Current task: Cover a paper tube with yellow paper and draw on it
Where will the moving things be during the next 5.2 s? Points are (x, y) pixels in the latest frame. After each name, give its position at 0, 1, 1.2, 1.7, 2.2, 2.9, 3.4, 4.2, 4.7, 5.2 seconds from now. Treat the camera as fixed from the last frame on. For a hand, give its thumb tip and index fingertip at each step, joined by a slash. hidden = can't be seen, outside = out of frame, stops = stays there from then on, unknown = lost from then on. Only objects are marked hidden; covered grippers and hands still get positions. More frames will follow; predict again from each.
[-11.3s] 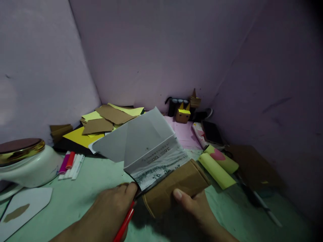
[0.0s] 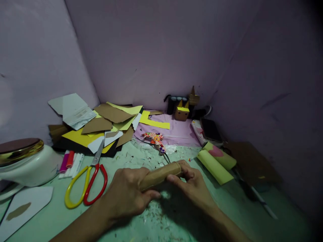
brown cardboard tube: (159, 176) (152, 182) (145, 218) outside outside outside outside outside outside outside
left hand: (159, 193)/(154, 185) (141, 155)/(136, 159) (160, 185)/(159, 183) (177, 232)/(159, 232) outside outside outside outside outside outside
right hand: (166, 175)/(169, 178) (168, 186)/(167, 180) (162, 217)/(160, 208) outside outside outside outside outside outside outside

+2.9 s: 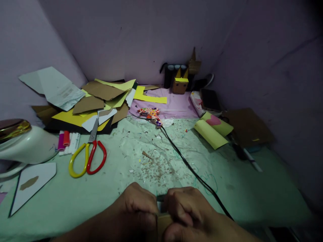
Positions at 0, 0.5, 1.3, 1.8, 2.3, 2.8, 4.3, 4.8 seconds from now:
brown cardboard tube: (164, 227) (165, 230) (171, 229) (171, 227) (172, 231) (174, 230) (160, 142) (159, 142)
left hand: (160, 219)/(140, 233) (164, 223)/(141, 233) (162, 228)/(153, 238) (159, 223)/(155, 234) (161, 226)/(153, 239) (167, 230)/outside (151, 145)/(144, 126) (147, 137)/(144, 133)
right hand: (165, 239)/(190, 223) (168, 238)/(193, 236) (174, 235)/(178, 232) outside outside (174, 228)/(189, 227) (179, 138)/(170, 143) (181, 136)/(171, 144)

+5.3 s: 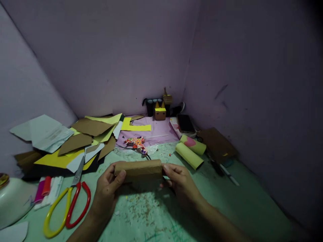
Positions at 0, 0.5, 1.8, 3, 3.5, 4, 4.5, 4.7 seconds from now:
brown cardboard tube: (139, 171) (140, 176) (138, 187) (138, 203) (136, 213) (139, 227) stops
left hand: (126, 169)/(124, 164) (132, 179)/(125, 162) (134, 204)/(123, 177) (133, 201)/(132, 206) (130, 217)/(134, 225) (138, 234)/(141, 238) unknown
right hand: (161, 165)/(155, 172) (157, 170)/(156, 181) (153, 170)/(155, 182) (138, 195)/(136, 181) (148, 214)/(148, 213) (141, 239)/(126, 240) outside (139, 240)/(141, 241)

